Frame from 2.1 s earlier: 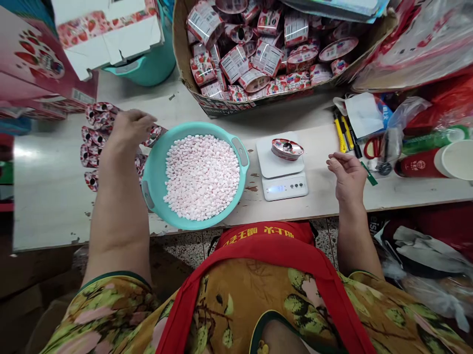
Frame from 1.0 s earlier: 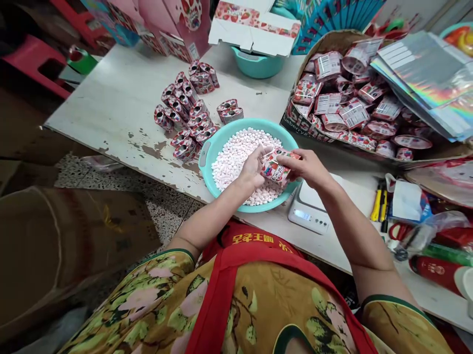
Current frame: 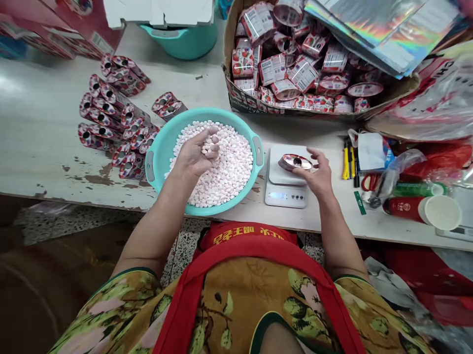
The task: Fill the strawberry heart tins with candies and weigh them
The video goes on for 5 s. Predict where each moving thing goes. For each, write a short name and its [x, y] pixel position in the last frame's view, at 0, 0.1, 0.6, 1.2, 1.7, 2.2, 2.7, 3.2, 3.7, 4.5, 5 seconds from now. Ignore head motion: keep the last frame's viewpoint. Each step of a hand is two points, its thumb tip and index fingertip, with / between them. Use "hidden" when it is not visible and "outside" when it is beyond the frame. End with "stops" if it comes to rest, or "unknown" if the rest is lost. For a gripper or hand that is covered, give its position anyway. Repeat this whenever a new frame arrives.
strawberry candy tin: [296, 163] [294, 164] [294, 164] [294, 164] [294, 164] [294, 164] [294, 164] [294, 164] [294, 164] [213, 61] [172, 83]
left hand: [212, 124]/[213, 131] [210, 124]/[210, 130] [215, 129]/[212, 137] [292, 156]/[287, 159] [299, 167]/[300, 163] [299, 157]/[301, 156] [263, 150]/[257, 149] [280, 152]/[277, 153] [292, 161]/[292, 155] [208, 76]/[210, 76] unknown
right hand: [294, 168]/[306, 152] [308, 165]/[318, 152] [330, 178]/[333, 174] [331, 182]/[333, 179] [332, 185]/[333, 182] [324, 185]/[325, 182] [319, 191]/[321, 187] [268, 176]/[268, 172] [278, 175]/[272, 174] [340, 136]/[345, 125] [302, 79]/[309, 61]

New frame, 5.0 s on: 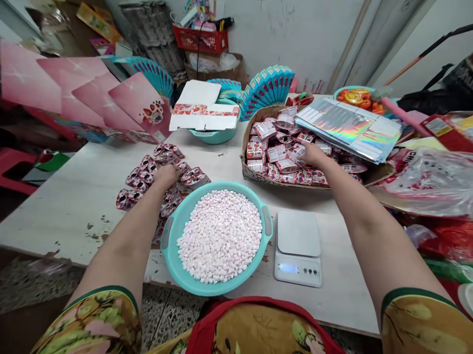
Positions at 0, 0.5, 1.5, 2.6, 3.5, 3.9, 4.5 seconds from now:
strawberry candy tin: [201, 163] [178, 169] stops
strawberry candy tin: [298, 153] [309, 155] [239, 226] [229, 219] [230, 217] [233, 218] [240, 226]
right hand: [299, 159]/[303, 147] [303, 159]/[318, 149] [224, 238]/[233, 214] [215, 228]/[221, 214] [216, 228]/[222, 214] [219, 229]/[225, 215] [228, 236]/[235, 214]

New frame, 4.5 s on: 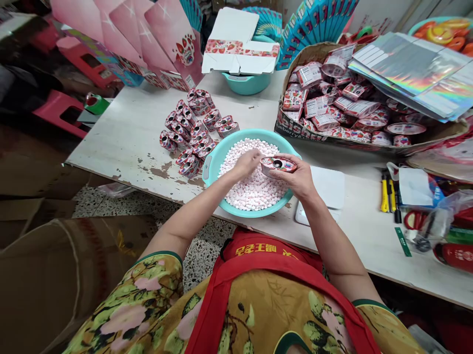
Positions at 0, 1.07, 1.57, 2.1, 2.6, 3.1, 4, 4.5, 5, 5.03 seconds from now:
strawberry candy tin: [279, 167] [329, 182] stops
strawberry candy tin: hidden [324, 124] [359, 94] [267, 162] [268, 160] [270, 161] [276, 161] [324, 186] [323, 204] [324, 204]
left hand: [264, 155]/[260, 156] [262, 159]/[257, 164] [235, 134]/[241, 144] [243, 113]/[252, 124] [260, 119]/[258, 133] [263, 116]/[263, 129] [274, 116]/[278, 125] [267, 178]/[265, 178] [306, 169]/[302, 166] [316, 172]/[312, 170]
right hand: [269, 172]/[274, 157] [325, 113]/[337, 113] [347, 100]/[354, 90] [253, 169]/[258, 158] [257, 165]/[262, 156] unknown

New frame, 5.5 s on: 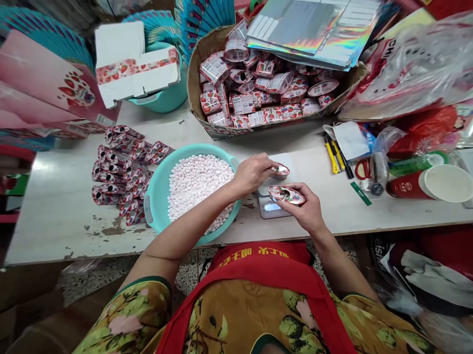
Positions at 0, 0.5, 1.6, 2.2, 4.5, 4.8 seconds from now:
strawberry candy tin: [277, 170] [278, 171] [177, 141] [164, 139] stops
strawberry candy tin: [287, 196] [320, 193] [279, 172] [279, 172] [284, 171] [212, 122]
strawberry candy tin: hidden hidden hidden [290, 97] [312, 91] [299, 108]
left hand: [272, 170]/[279, 168] [276, 176]/[281, 164] [172, 144]/[168, 139] [199, 190]/[199, 191] [277, 174]/[283, 167] [215, 130]/[209, 115]
right hand: [277, 202]/[284, 189] [307, 197]/[321, 186] [283, 95]/[297, 99] [294, 100]/[306, 94] [313, 85]/[322, 79] unknown

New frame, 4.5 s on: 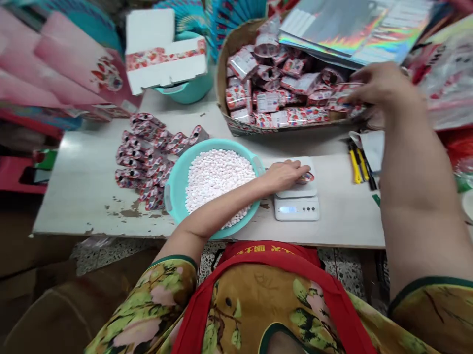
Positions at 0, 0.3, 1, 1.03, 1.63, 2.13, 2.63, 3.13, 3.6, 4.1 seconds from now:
strawberry candy tin: [303, 176] [241, 120] [195, 136] stops
strawberry candy tin: [346, 96] [330, 112] [286, 156] [285, 155] [237, 170] [219, 179] [221, 173] [227, 172] [227, 177] [252, 180]
left hand: [297, 179]/[304, 171] [243, 129]/[239, 113] [203, 146]/[204, 146] [210, 152]/[210, 152] [217, 170]/[213, 177] [196, 142]/[206, 147] [197, 134]/[199, 153] [203, 132]/[206, 152] [204, 132]/[207, 152] [191, 135]/[200, 156]

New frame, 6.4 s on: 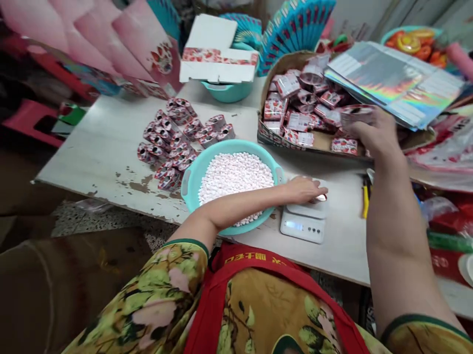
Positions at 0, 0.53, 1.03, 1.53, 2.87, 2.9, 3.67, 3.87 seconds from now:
strawberry candy tin: [318, 196] [245, 123] [236, 129] stops
strawberry candy tin: [358, 118] [334, 193] [321, 193] [309, 195] [241, 180] [240, 180] [248, 176] [248, 176]
left hand: [319, 198]/[322, 194] [245, 126]/[242, 116] [240, 165]/[240, 167] [232, 126]/[232, 128] [212, 139]/[224, 154] [210, 138]/[223, 154] [238, 133]/[233, 151] [243, 134]/[236, 148]
right hand: [350, 124]/[354, 123] [322, 197]/[331, 184] [312, 197]/[319, 184] [300, 200]/[305, 185] [233, 188]/[232, 174] [231, 188]/[231, 173] [235, 182]/[238, 173] [236, 182]/[239, 171]

